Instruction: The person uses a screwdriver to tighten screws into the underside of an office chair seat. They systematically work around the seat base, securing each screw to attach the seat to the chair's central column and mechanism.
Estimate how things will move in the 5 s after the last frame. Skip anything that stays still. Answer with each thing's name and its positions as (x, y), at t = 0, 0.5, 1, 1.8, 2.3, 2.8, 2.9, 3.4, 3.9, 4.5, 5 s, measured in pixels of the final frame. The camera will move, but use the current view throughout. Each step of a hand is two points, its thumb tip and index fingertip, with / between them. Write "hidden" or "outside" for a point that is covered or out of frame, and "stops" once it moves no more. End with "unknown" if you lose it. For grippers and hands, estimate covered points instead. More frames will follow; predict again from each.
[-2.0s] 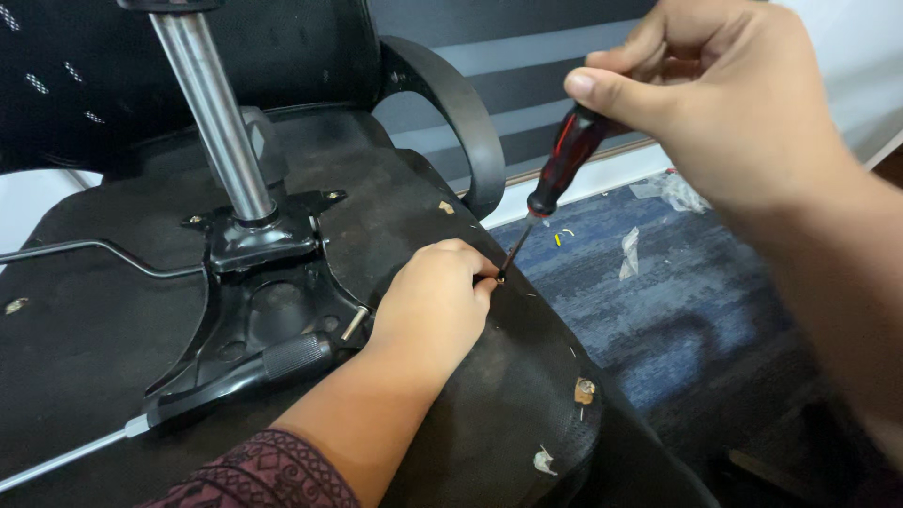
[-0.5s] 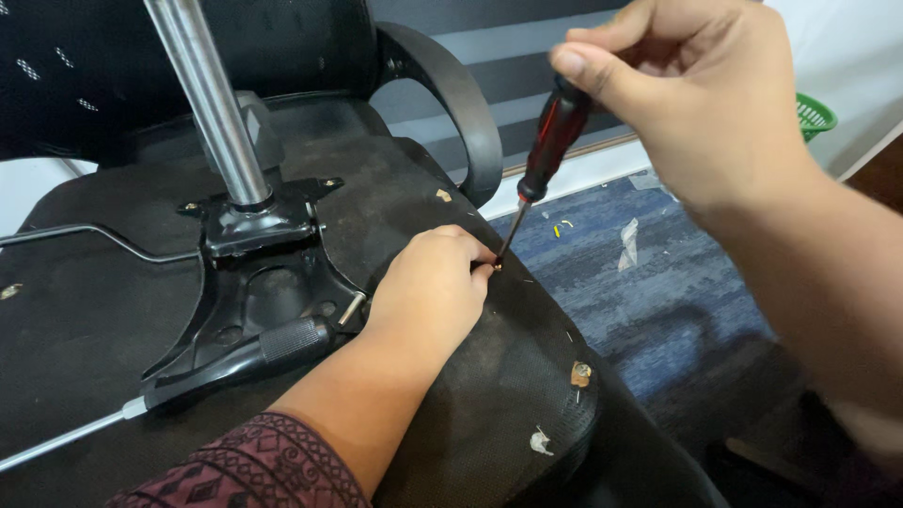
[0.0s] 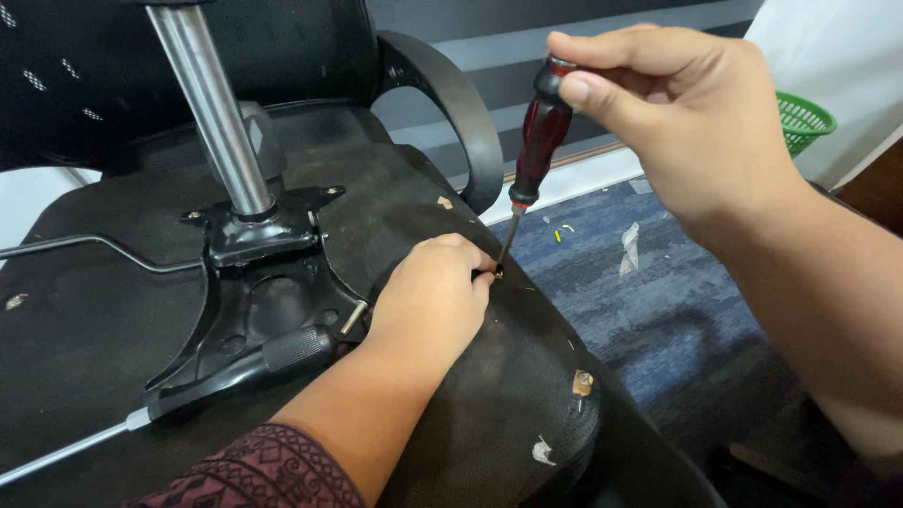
red and black screwdriver: (535, 159) (546, 161) (542, 163) (543, 162) (546, 162) (550, 160) (553, 160) (554, 117) (528, 161) (534, 163) (524, 165)
left hand: (490, 276)/(491, 271) (489, 275)/(491, 270) (490, 274)/(491, 267) (488, 277)/(490, 273) (487, 276)/(489, 272) (468, 234)/(482, 214) (472, 221)/(470, 192) (615, 107)/(579, 72) (557, 58)/(548, 21) (568, 108)/(535, 54) (560, 114)/(546, 83)
right hand: (574, 83)/(562, 52) (574, 69)/(578, 60) (550, 80)/(564, 69) (594, 87)/(590, 59) (593, 74)/(610, 56) (589, 66)/(600, 51) (577, 61)/(599, 47) (601, 24)/(572, 42) (566, 61)/(551, 50) (566, 52)/(556, 53) (555, 69)/(547, 55)

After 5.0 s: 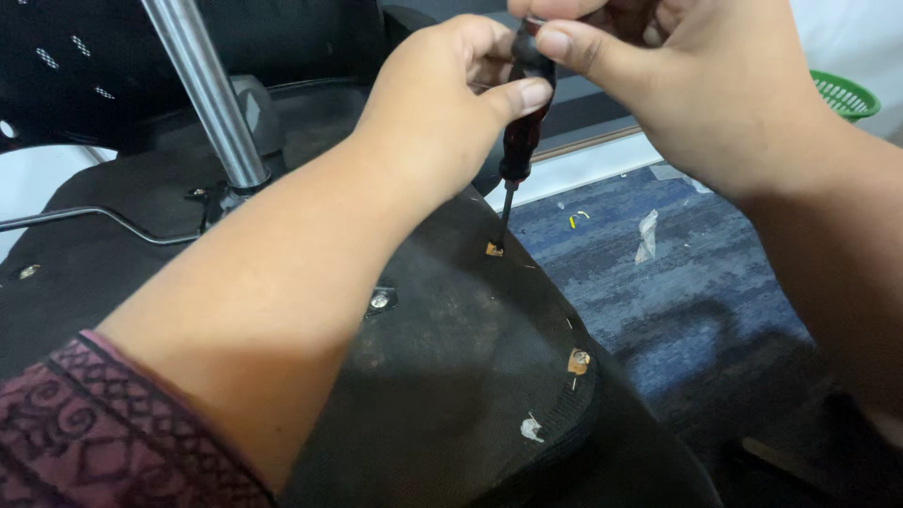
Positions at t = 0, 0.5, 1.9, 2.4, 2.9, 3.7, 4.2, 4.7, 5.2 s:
red and black screwdriver: (521, 138) (536, 153) (541, 148) (539, 134) (528, 138) (514, 151) (527, 143) (524, 141) (526, 134)
left hand: (561, 84)/(547, 51) (585, 112)/(539, 79) (576, 124)/(532, 102) (550, 117)/(524, 71) (555, 101)/(533, 75) (530, 120)/(509, 86) (500, 172)/(480, 99) (495, 282)/(473, 219) (493, 284)/(473, 219)
right hand: (552, 31)/(545, 17) (534, 46)/(550, 36) (551, 28)/(565, 22) (564, 28)/(565, 24) (547, 41)/(549, 21) (507, 66)/(543, 57) (529, 72)/(545, 30) (541, 53)/(536, 23) (567, 26)/(546, 12)

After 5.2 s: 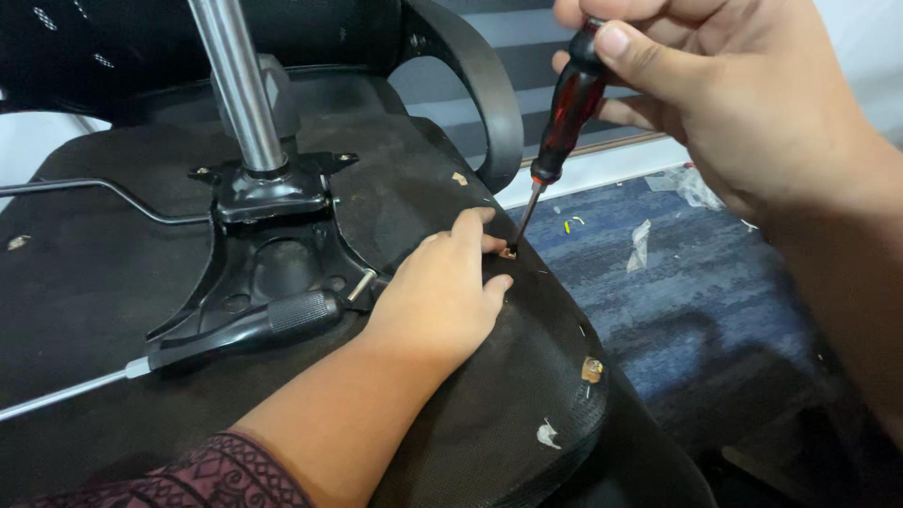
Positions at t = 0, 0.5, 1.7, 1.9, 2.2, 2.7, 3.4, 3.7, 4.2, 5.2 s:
red and black screwdriver: (560, 137) (564, 137) (577, 147) (557, 137) (562, 142) (555, 139) (566, 134) (572, 143) (553, 142) (512, 169)
silver screw: (512, 253) (511, 254) (506, 252) (508, 253) (508, 251) (511, 249) (509, 251) (503, 254) (493, 260) (470, 272)
left hand: (505, 285)/(487, 218) (503, 284)/(487, 217) (502, 285)/(489, 220) (503, 285)/(489, 219) (505, 285)/(491, 219) (503, 287)/(491, 221) (502, 285)/(488, 218) (499, 286)/(489, 222) (511, 303)/(504, 243) (382, 407)/(361, 307)
right hand: (613, 32)/(594, 16) (613, 15)/(607, 34) (592, 47)/(617, 47) (604, 47)/(588, 25) (598, 60)/(594, 31) (599, 50)/(585, 9) (620, 52)/(629, 24) (627, 50)/(634, 27) (558, 109)/(614, 21) (521, 113)/(560, 19)

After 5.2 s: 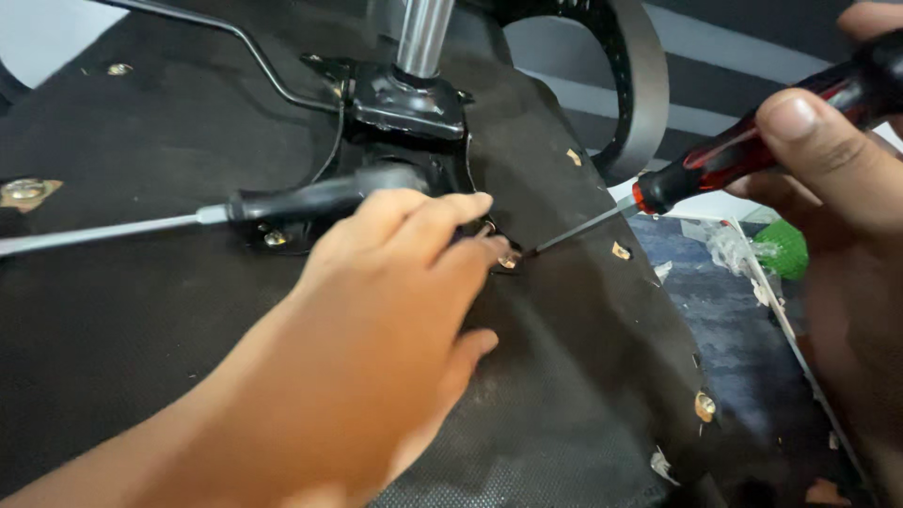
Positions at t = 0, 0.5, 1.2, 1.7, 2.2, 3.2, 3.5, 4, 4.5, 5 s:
red and black screwdriver: (713, 165) (704, 169) (716, 175) (641, 239) (622, 246) (533, 239) (529, 246) (550, 212) (700, 58) (700, 69)
silver screw: (484, 233) (484, 233) hidden hidden (462, 217) hidden hidden hidden hidden (569, 175)
black chair seat with metal column: (378, 198) (378, 198) (378, 198) (378, 198) (378, 198) (363, 201) (356, 206) (351, 211) stops
left hand: (487, 359)/(494, 253) (505, 358)/(519, 279) (471, 322)/(500, 304) (499, 271)/(526, 233) (454, 232)/(472, 226) (433, 203)/(425, 184) (408, 204)/(428, 195) (425, 219)/(434, 187) (581, 112)/(584, 126) (568, 168)/(568, 158)
right hand: (789, 109)/(846, 24) (799, 127)/(788, 119) (749, 155)/(759, 129) (666, 209)/(651, 249) (651, 223)/(620, 241) (505, 187)/(490, 198) (497, 207)/(468, 204) (546, 138)/(536, 177) outside/(719, 34) (754, 17)/(727, 42)

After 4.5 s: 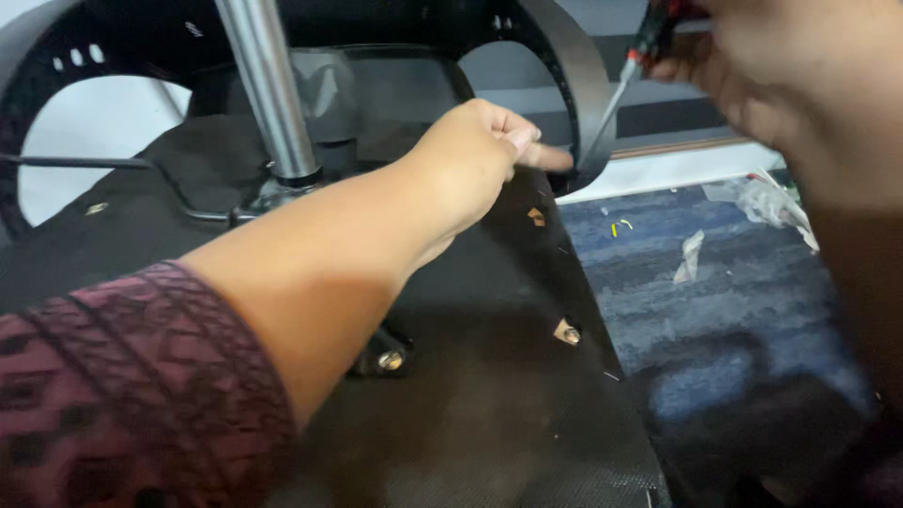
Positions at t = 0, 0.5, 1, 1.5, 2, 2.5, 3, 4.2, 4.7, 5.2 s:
red and black screwdriver: (646, 42) (645, 57) (627, 61) (610, 73) (606, 86) (610, 75) (604, 73) (616, 79) stops
silver screw: hidden (535, 198) (543, 203) (546, 204) (553, 206) (549, 205) (553, 209) stops
left hand: (528, 133)/(539, 144) (537, 187)/(536, 177) (543, 200)/(537, 196) (549, 202)/(539, 191) (542, 213)/(543, 201) (547, 209)/(546, 205) (553, 214)/(546, 212) (551, 223)/(547, 217) (552, 220)/(549, 208) (554, 218)/(551, 205)
right hand: outside/(662, 11) outside/(667, 20) outside/(644, 30) (633, 14)/(623, 32) (612, 37)/(595, 38) (643, 5)/outside (630, 9)/outside (620, 9)/outside outside outside

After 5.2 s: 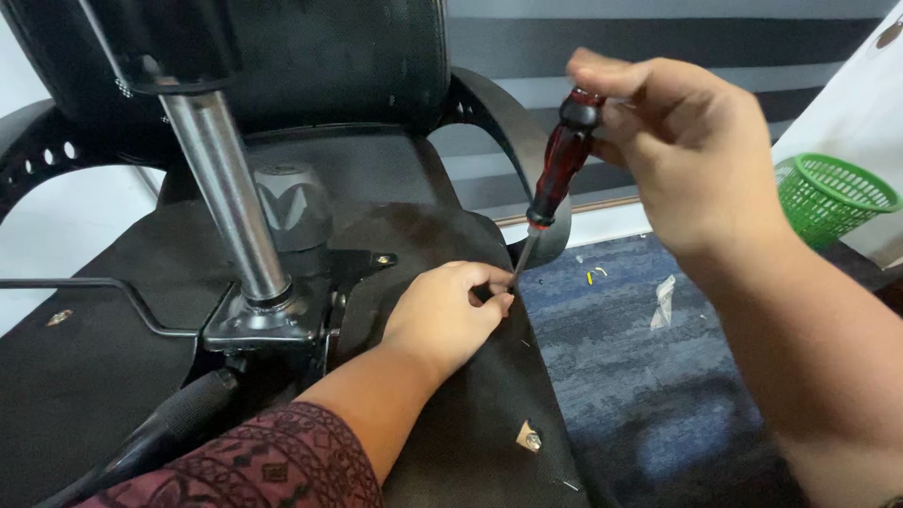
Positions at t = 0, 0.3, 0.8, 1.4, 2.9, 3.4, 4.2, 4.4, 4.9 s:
red and black screwdriver: (553, 183) (538, 183) (557, 188) (559, 189) (546, 199) (523, 196) (523, 211) (522, 212) (492, 211)
silver screw: (508, 292) (506, 291) (505, 292) (500, 288) (502, 305) (498, 308) (499, 322) (500, 325) (494, 313)
left hand: (511, 298)/(509, 282) (507, 302)/(507, 287) (508, 300)/(513, 282) (500, 297)/(504, 285) (475, 329)/(496, 279) (488, 213)/(484, 195) (530, 123)/(540, 107) (541, 111)/(531, 123) (496, 140)/(463, 126)
right hand: (601, 109)/(584, 84) (589, 117)/(568, 79) (595, 111)/(592, 85) (608, 116)/(610, 102) (548, 178)/(579, 88) (543, 166)/(536, 83) (548, 171)/(535, 101) (536, 173)/(533, 114) (489, 188)/(476, 122)

